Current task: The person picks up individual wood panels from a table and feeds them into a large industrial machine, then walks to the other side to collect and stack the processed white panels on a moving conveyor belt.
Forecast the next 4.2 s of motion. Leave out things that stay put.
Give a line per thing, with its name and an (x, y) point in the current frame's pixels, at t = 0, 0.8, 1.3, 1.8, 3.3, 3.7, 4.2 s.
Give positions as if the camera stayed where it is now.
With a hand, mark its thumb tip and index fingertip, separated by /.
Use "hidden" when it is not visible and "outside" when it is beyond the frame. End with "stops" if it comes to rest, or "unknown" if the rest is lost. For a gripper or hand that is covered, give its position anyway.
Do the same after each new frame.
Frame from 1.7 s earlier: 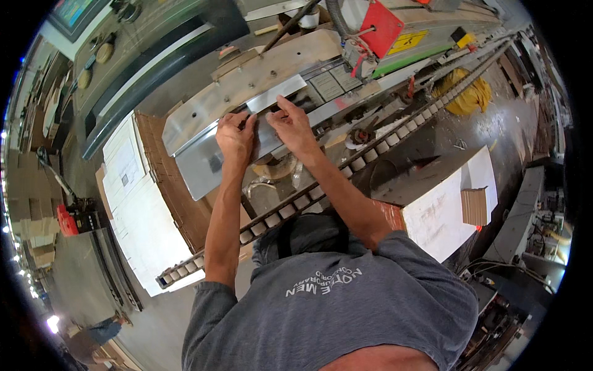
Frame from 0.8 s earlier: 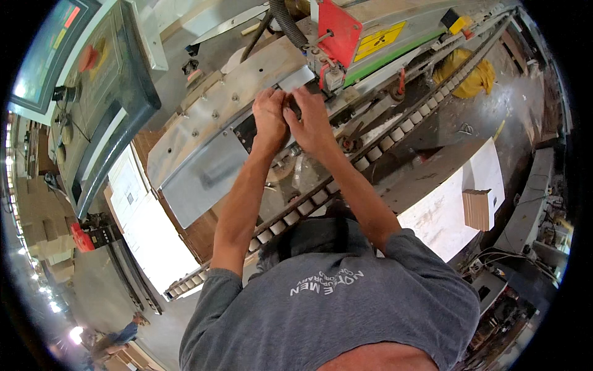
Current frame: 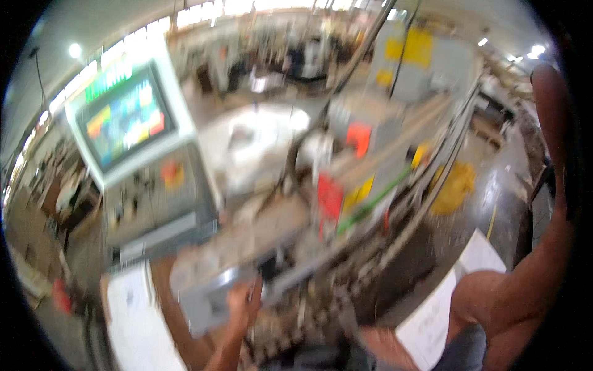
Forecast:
small white wood panel: hidden (477, 274) (465, 262) (273, 285) (286, 239) (299, 230) hidden
left hand: (261, 290)/(258, 294) (352, 305)/(352, 303) (355, 306)/(354, 304) (301, 326)/(300, 322) (273, 256)/(268, 257) (299, 238)/(293, 241) (281, 271)/(280, 268)
right hand: (378, 304)/(410, 279) (476, 280)/(485, 263) (464, 273)/(468, 264) (284, 288)/(274, 276) (283, 256)/(290, 240) (306, 259)/(310, 242) (452, 267)/(460, 253)

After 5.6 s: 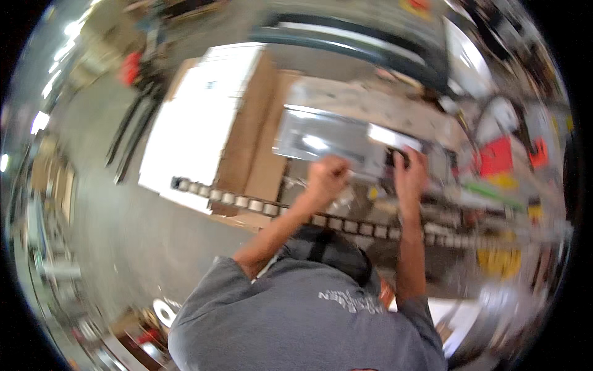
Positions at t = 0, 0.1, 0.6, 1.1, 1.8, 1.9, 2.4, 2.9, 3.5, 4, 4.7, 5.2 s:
small white wood panel: (395, 139) (391, 134) (401, 135) (432, 145) hidden hidden hidden hidden hidden hidden hidden hidden
small white wood panel: hidden hidden (452, 340) (452, 340) (452, 340) (452, 340) (444, 338) (447, 239) (399, 137) (401, 136) (441, 149) hidden
left hand: (345, 171)/(348, 167) (345, 153)/(343, 146) (371, 137)/(366, 129) (402, 145)/(397, 141) (440, 158)/(439, 150) (428, 155)/(429, 147) (422, 206)/(422, 204) (394, 210)/(394, 206) (350, 159)/(348, 154) (374, 140)/(368, 134) (420, 151)/(414, 148) (417, 151)/(421, 143)
right hand: (399, 155)/(404, 147) (387, 158)/(392, 149) (385, 149)/(395, 144) (412, 153)/(425, 150) (438, 237)/(448, 227) (450, 273)/(462, 267) (438, 340)/(444, 341) (438, 250)/(450, 235) (391, 158)/(399, 147) (385, 152)/(398, 143) (424, 159)/(438, 153) (440, 254)/(452, 246)

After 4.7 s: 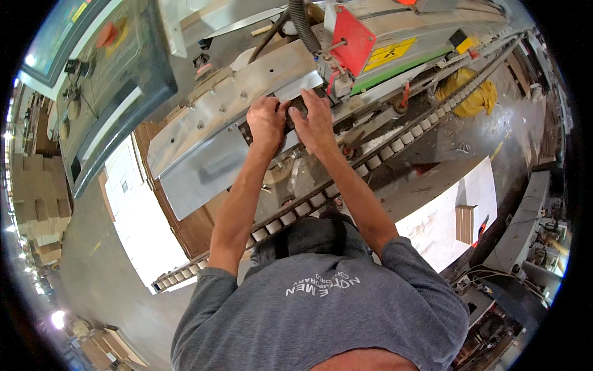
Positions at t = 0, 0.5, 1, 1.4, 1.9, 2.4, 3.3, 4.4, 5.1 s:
small white wood panel: (475, 224) (475, 224) (473, 218) (446, 182) (244, 130) (236, 127) (295, 89) hidden hidden
small white wood panel: hidden hidden hidden hidden (471, 225) (471, 225) (471, 225) (471, 217) (260, 144)
left hand: (286, 103)/(278, 106) (284, 105)/(283, 94) (289, 137)/(287, 133) (283, 163)/(280, 160) (238, 188)/(236, 184) (229, 148)/(220, 143) (280, 108)/(274, 108) (276, 132)/(272, 127) (233, 187)/(230, 183)
right hand: (293, 109)/(303, 89) (391, 171)/(398, 155) (467, 222)/(475, 215) (442, 189)/(448, 177) (251, 134)/(240, 120) (249, 143)/(253, 127) (294, 110)/(302, 92) (463, 220)/(471, 214) (273, 144)/(257, 128)

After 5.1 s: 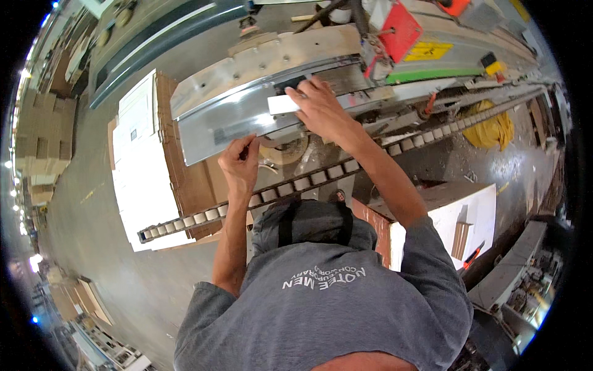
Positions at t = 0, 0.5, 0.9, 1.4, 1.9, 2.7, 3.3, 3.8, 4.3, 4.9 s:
small white wood panel: (295, 102) (265, 86) (272, 83) (329, 65) (355, 61) hidden hidden hidden hidden hidden
small white wood panel: (467, 241) (467, 241) (467, 241) (467, 241) (467, 241) (459, 234) (304, 106) (277, 83) (284, 79) (336, 63)
left hand: (255, 141)/(252, 137) (246, 113)/(238, 108) (254, 100)/(247, 100) (305, 82)/(298, 81) (352, 71)/(344, 71) (298, 101)/(298, 96) (265, 137)/(262, 133) (253, 110)/(246, 105) (265, 95)/(258, 94) (318, 78)/(312, 79)
right hand: (303, 110)/(292, 90) (276, 109)/(282, 95) (270, 108)/(281, 88) (320, 87)/(332, 70) (362, 125)/(368, 106) (458, 236)/(466, 232) (315, 114)/(305, 92) (286, 105)/(291, 92) (280, 101)/(290, 83) (329, 85)/(341, 70)

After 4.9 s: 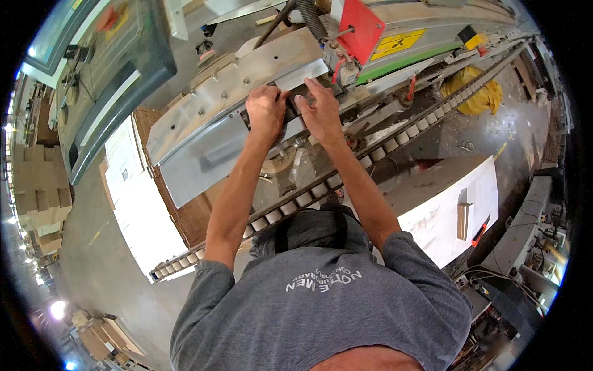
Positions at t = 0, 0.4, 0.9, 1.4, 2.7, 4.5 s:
small white wood panel: (299, 76) (324, 65) hidden hidden hidden hidden
small white wood panel: (470, 221) (470, 221) (467, 217) (444, 182) (250, 105) hidden
left hand: (285, 93)/(279, 95) (318, 76)/(314, 73) (270, 108)/(268, 105) (283, 141)/(280, 138) (236, 122)/(230, 120) (263, 96)/(258, 93)
right hand: (298, 98)/(308, 78) (361, 143)/(362, 125) (461, 219)/(473, 211) (440, 192)/(446, 177) (256, 124)/(264, 102) (451, 197)/(460, 188)

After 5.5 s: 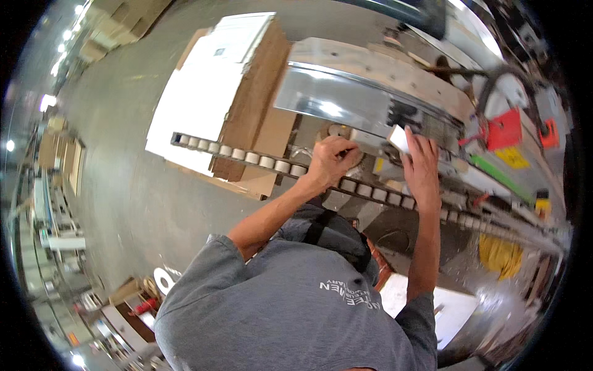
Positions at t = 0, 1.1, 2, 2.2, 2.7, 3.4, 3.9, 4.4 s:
small white wood panel: (407, 143) (394, 95) (450, 121) (453, 123) hidden hidden hidden hidden
small white wood panel: hidden (435, 320) (435, 320) (435, 320) (439, 319) (452, 259) (396, 110) (399, 100)
left hand: (356, 151)/(355, 144) (366, 99)/(362, 91) (436, 126)/(433, 123) (443, 130)/(439, 126) (398, 102)/(397, 97) (381, 133)/(380, 130) (354, 125)/(354, 117) (370, 103)/(364, 94)
right hand: (407, 156)/(410, 131) (387, 113)/(401, 107) (436, 166)/(447, 156) (436, 209)/(446, 198) (434, 303)/(445, 305) (437, 262)/(450, 256) (390, 119)/(395, 104) (383, 116)/(398, 107)

